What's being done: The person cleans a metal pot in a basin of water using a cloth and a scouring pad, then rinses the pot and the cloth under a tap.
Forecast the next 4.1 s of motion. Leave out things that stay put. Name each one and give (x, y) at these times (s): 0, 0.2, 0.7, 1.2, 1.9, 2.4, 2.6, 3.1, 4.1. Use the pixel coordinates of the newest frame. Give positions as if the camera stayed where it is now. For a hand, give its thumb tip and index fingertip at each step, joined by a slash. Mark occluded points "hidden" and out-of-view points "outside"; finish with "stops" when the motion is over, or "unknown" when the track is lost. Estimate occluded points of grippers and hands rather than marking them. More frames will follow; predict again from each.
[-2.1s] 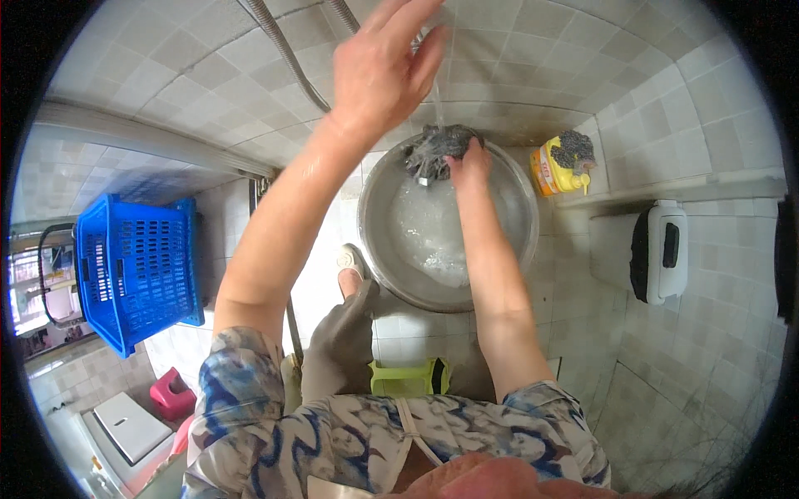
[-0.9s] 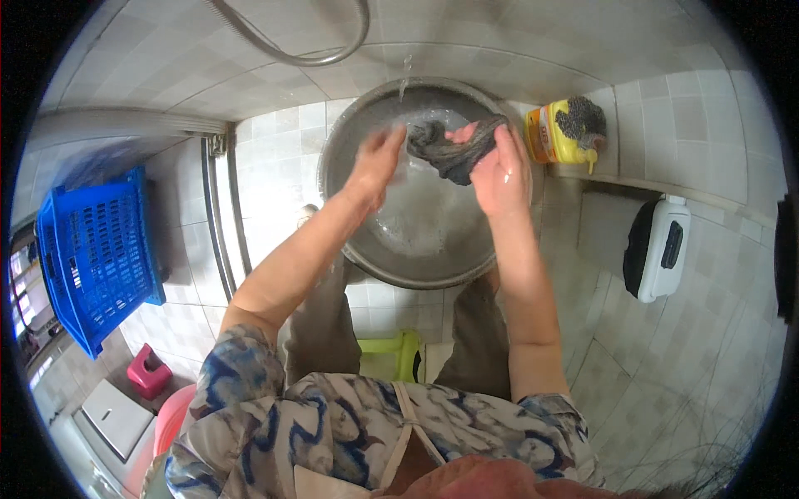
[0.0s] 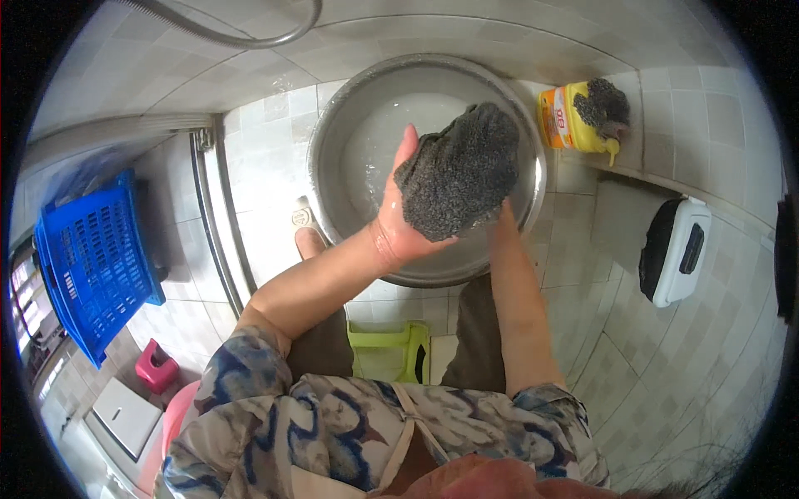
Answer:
gray cloth: (457, 172) (463, 170) (455, 179) (440, 174) (458, 196) (435, 187) (445, 175) (475, 237) (415, 194)
left hand: (404, 129)/(476, 137) (418, 150)/(471, 153) (455, 220)/(439, 192) (426, 174)/(450, 185) (464, 216)/(471, 203) (445, 201)/(435, 186) (429, 176)/(463, 198) (463, 249)/(492, 252) (420, 225)/(406, 213)
right hand: (505, 143)/(470, 127) (530, 126)/(464, 102) (449, 154)/(456, 159) (526, 131)/(475, 112) (459, 139)/(459, 126) (432, 132)/(437, 125) (530, 119)/(460, 85) (465, 185)/(463, 148) (412, 157)/(419, 167)

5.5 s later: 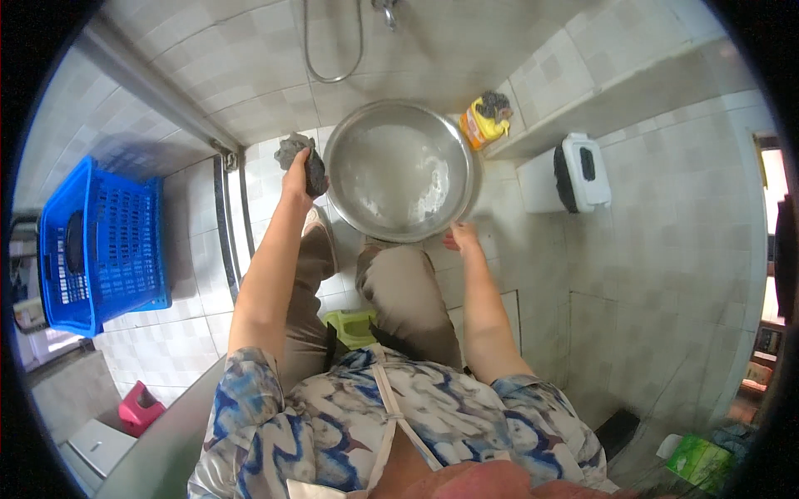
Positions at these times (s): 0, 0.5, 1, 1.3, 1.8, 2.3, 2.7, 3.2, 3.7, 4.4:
gray cloth: (303, 162) (333, 187) (336, 185) (352, 171) (406, 171) (455, 201) (485, 226) (519, 284) (521, 244) (327, 184)
large stainless steel basin: (399, 170) (409, 174) (411, 185) (420, 186) (449, 207) (473, 235) (476, 249) (492, 256) (490, 211) (394, 171)
left hand: (308, 148)/(315, 156) (335, 183)/(341, 189) (341, 188)/(345, 196) (361, 179)/(358, 184) (417, 188)/(406, 185) (460, 232)/(446, 217) (485, 267)/(468, 245) (504, 319)/(502, 292) (514, 279)/(503, 250) (335, 183)/(334, 194)
right hand: (450, 218)/(449, 222) (435, 230)/(437, 234) (444, 246)/(443, 252) (438, 254)/(430, 257) (435, 276)/(424, 276) (431, 290)/(417, 291) (426, 294)/(416, 294) (427, 289)/(421, 290) (446, 264)/(439, 264) (443, 222)/(449, 223)

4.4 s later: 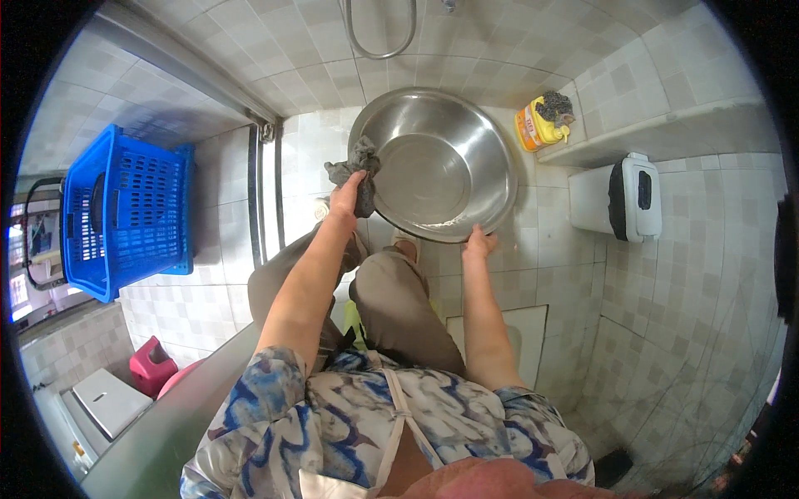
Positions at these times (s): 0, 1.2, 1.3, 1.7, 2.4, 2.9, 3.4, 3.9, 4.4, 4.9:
gray cloth: (357, 172) (380, 150) (380, 149) (376, 150) (345, 144) (330, 140) (329, 138) (337, 138) (331, 146) (328, 148)
large stainless steel basin: (432, 165) (403, 156) (403, 156) (403, 156) (403, 152) (407, 155) (405, 159) (405, 159) (405, 159) (424, 168)
left hand: (365, 173)/(364, 183) (382, 135)/(393, 142) (378, 133)/(391, 140) (373, 131)/(389, 137) (338, 129)/(358, 130) (323, 124)/(342, 122) (317, 121)/(336, 120) (327, 121)/(344, 121) (322, 129)/(339, 129) (320, 133)/(337, 133)
right hand: (477, 224)/(483, 225) outside outside outside (456, 70)/(452, 74) (450, 91)/(451, 89) (506, 16)/(508, 18) outside (446, 50)/(458, 36) (473, 220)/(478, 221)

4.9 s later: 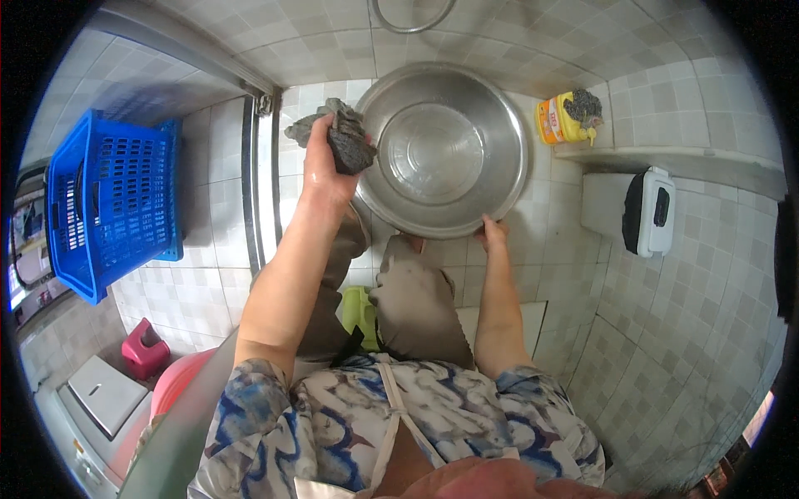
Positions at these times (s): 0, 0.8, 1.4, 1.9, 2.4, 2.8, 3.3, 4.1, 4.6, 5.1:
gray cloth: (340, 135) (324, 159) (346, 162) (350, 160) (345, 159) (335, 138) (309, 140) (331, 125) (353, 105) (373, 105)
large stainless steel basin: (439, 151) (523, 212) (546, 270) (542, 260) (453, 185) (402, 170) (378, 159) (402, 145) (435, 121) (437, 137)
left hand: (330, 116)/(351, 116) (322, 141)/(339, 138) (338, 146)/(363, 143) (345, 144)/(367, 144) (320, 139)/(362, 133) (313, 134)/(349, 119) (286, 124)/(313, 114) (338, 97)/(328, 97) (358, 80)/(355, 76) (387, 92)/(377, 84)
right hand: (487, 212)/(492, 212) (587, 206)/(596, 200) (551, 286)/(563, 264) (563, 267)/(570, 237) (524, 180)/(536, 153) (434, 153)/(432, 121) (372, 179)/(371, 181) (428, 208)/(444, 184) (548, 216)/(551, 210) (578, 153)/(587, 151)

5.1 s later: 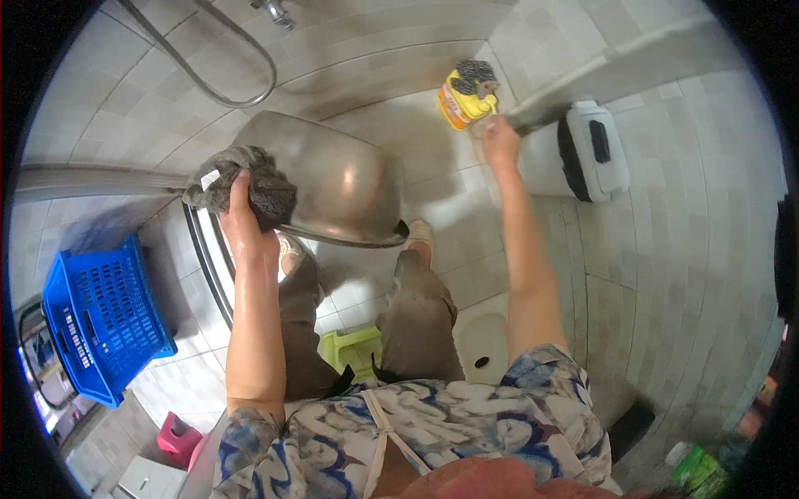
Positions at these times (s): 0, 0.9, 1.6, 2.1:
gray cloth: (245, 187) (234, 204) (241, 195) (253, 190)
yellow detergent bottle with steel scouring pad: (468, 96) (465, 94) (465, 117) (525, 190)
left hand: (246, 174)/(245, 166) (223, 202)/(231, 190) (241, 186)/(243, 179) (253, 176)/(247, 169)
right hand: (484, 128)/(494, 122) (477, 74)/(487, 67) (477, 117)/(493, 108) (539, 197)/(555, 183)

